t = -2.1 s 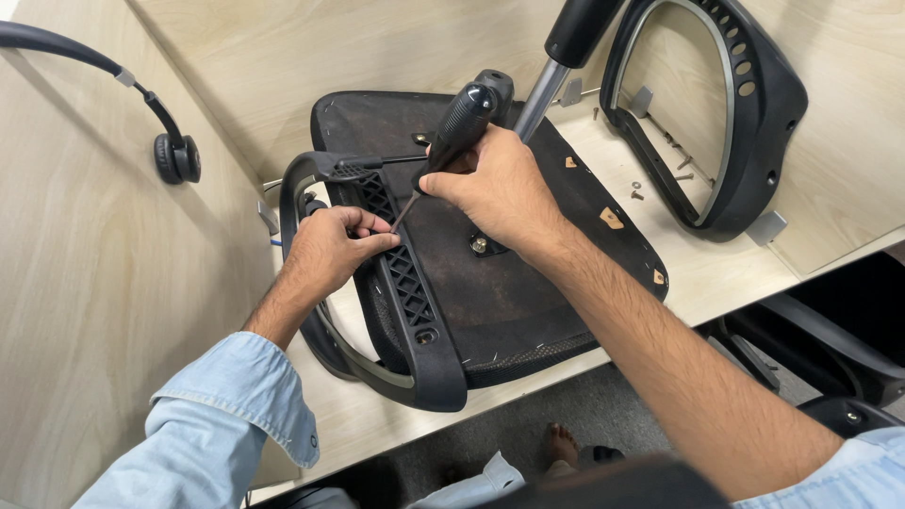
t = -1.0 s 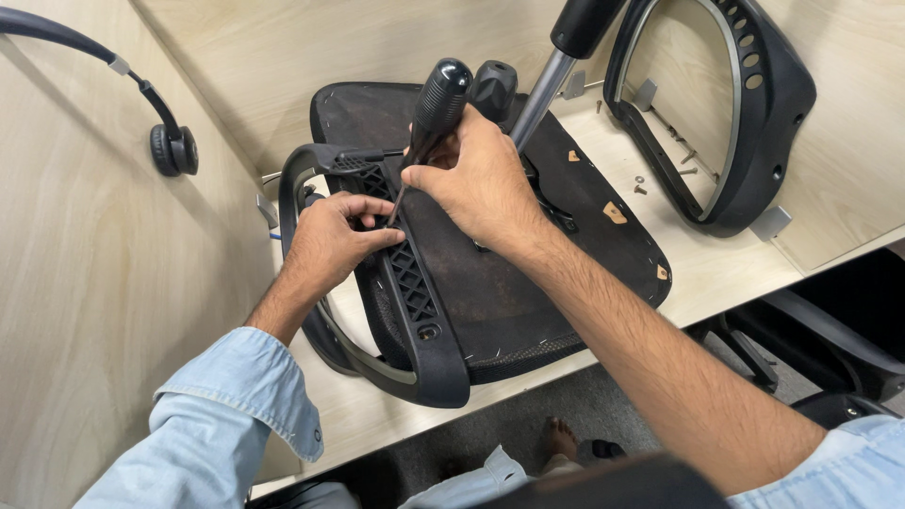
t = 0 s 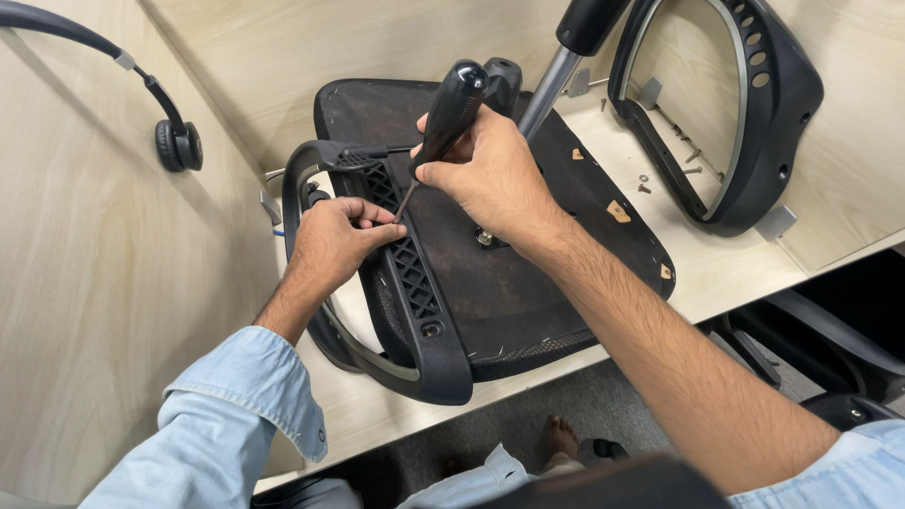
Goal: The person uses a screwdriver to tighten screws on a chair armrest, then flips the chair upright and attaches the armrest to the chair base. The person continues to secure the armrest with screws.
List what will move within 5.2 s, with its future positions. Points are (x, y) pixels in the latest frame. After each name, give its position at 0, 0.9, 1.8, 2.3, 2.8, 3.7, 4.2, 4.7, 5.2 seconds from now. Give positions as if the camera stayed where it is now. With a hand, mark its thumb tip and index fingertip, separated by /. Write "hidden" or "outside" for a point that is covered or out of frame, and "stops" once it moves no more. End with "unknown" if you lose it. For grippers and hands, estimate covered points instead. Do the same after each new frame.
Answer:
black-handled screwdriver: (438, 134) (471, 134) (518, 110) (511, 92) (435, 21) (400, 19) (404, 27) (403, 31) (391, 28)
small metal screw: (394, 226) (393, 230) (378, 207) hidden hidden hidden hidden hidden hidden
left hand: (400, 234)/(388, 229) (392, 238)/(392, 223) (374, 187)/(376, 194) (297, 162)/(307, 157) (304, 107)/(311, 111) (361, 117)/(361, 117) (365, 125)/(361, 123) (354, 129)/(360, 127) (381, 88)/(377, 92)
right hand: (420, 166)/(427, 127) (446, 168)/(456, 138) (487, 124)/(504, 119) (491, 92)/(499, 104) (413, 39)/(424, 28) (381, 39)/(403, 35) (378, 45)/(403, 46) (383, 55)/(402, 52) (377, 49)/(400, 40)

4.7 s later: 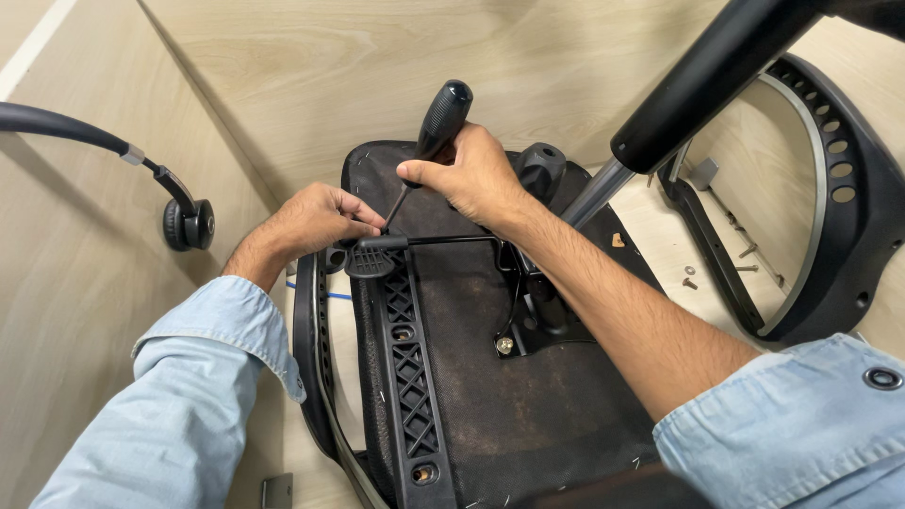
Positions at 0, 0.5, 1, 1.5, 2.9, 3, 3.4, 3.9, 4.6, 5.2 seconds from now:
left hand: (371, 233)/(378, 229) (402, 200)/(398, 199) (404, 206)/(402, 205) (402, 194)/(404, 192) (417, 184)/(406, 172) (412, 179)/(409, 164) (414, 185)/(403, 173) (419, 188)/(417, 174) stops
right hand: (405, 174)/(429, 163) (398, 167)/(426, 152) (402, 179)/(408, 162) (404, 118)/(434, 141) (403, 117)/(427, 114) (406, 117)/(435, 115) (401, 125)/(420, 123) (404, 116)/(447, 129) (424, 151)/(428, 128) (412, 137)/(436, 143)

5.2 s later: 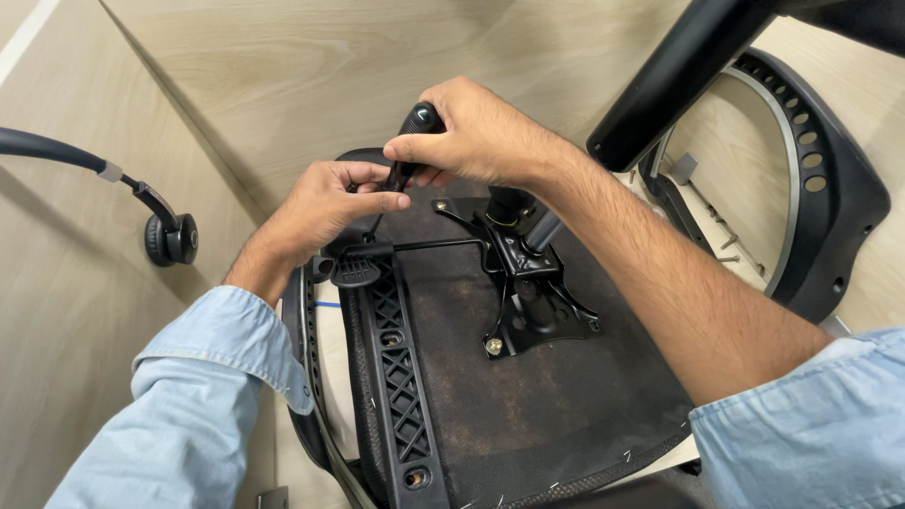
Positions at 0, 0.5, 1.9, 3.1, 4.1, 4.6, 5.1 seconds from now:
left hand: (403, 205)/(401, 191) (405, 206)/(401, 185) (403, 212)/(390, 203) (409, 212)/(384, 193) (405, 203)/(386, 192) (382, 206)/(388, 193) (401, 207)/(372, 203)
right hand: (388, 148)/(413, 153) (393, 151)/(404, 141) (393, 165)/(453, 176) (400, 185)/(409, 147) (392, 190)/(407, 182) (371, 185)/(402, 186) (381, 203)/(391, 186)

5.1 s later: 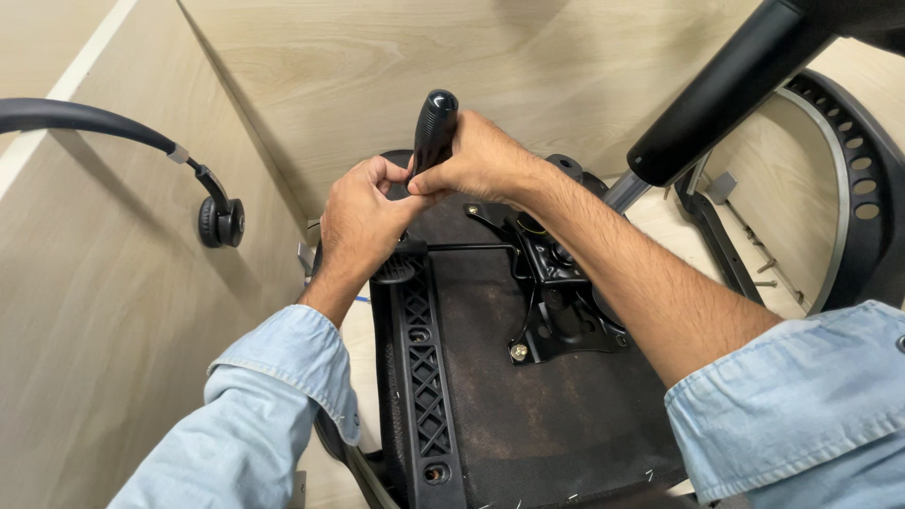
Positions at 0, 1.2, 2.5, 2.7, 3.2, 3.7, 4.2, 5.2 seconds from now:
left hand: (434, 196)/(406, 191) (413, 208)/(410, 197) (408, 221)/(409, 213) (409, 221)/(408, 218) (414, 215)/(410, 208) (410, 214)/(412, 214) (410, 210)/(414, 205) (412, 218)/(410, 212)
right hand: (415, 191)/(425, 175) (406, 183)/(431, 180) (402, 195)/(419, 197) (404, 205)/(417, 192) (407, 186)/(433, 188) (402, 193)/(410, 186) (401, 180)/(430, 190) (413, 194)/(416, 178)

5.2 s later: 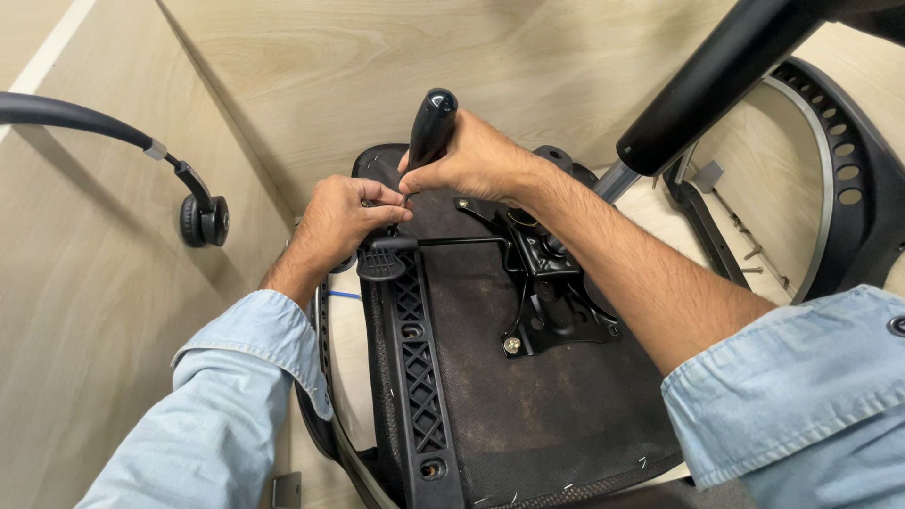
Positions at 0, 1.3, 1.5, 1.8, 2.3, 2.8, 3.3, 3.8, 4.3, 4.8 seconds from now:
left hand: (405, 214)/(403, 208) (400, 273)/(399, 281) (402, 274)/(402, 282) (403, 274)/(402, 288) (401, 273)/(400, 288) (400, 271)/(399, 287) (401, 272)/(396, 289) stops
right hand: (406, 190)/(409, 173) (405, 175)/(422, 172) (403, 207)/(385, 182) (388, 165)/(424, 171) (393, 164)/(411, 168) (401, 181)/(402, 158) (403, 185)/(402, 161) (399, 197)/(397, 175) stops

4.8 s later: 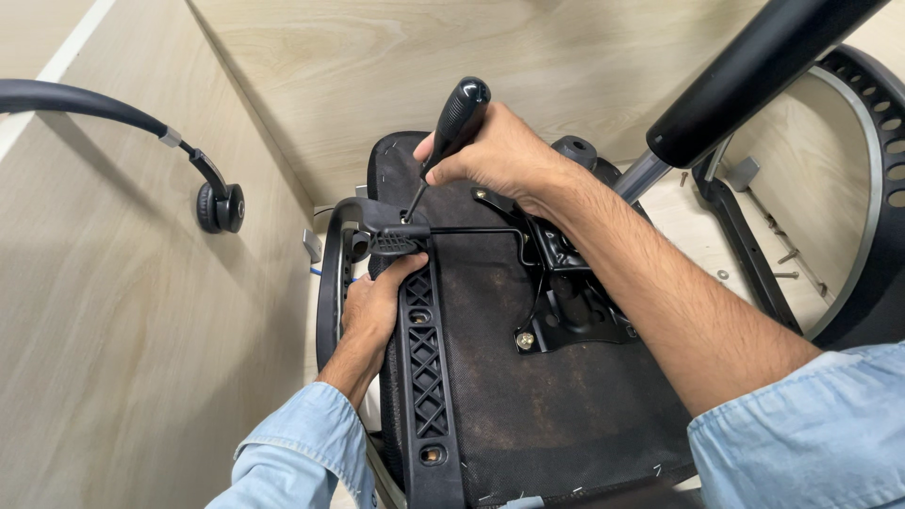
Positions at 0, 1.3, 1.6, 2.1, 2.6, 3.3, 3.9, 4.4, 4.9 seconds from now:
right hand: (420, 182)/(420, 157) (417, 163)/(452, 174) (420, 186)/(420, 165) (423, 175)/(433, 160) (420, 178)/(429, 167) (425, 186)/(426, 162) (412, 180)/(419, 163) (421, 171)/(449, 178) (422, 160)/(461, 177)

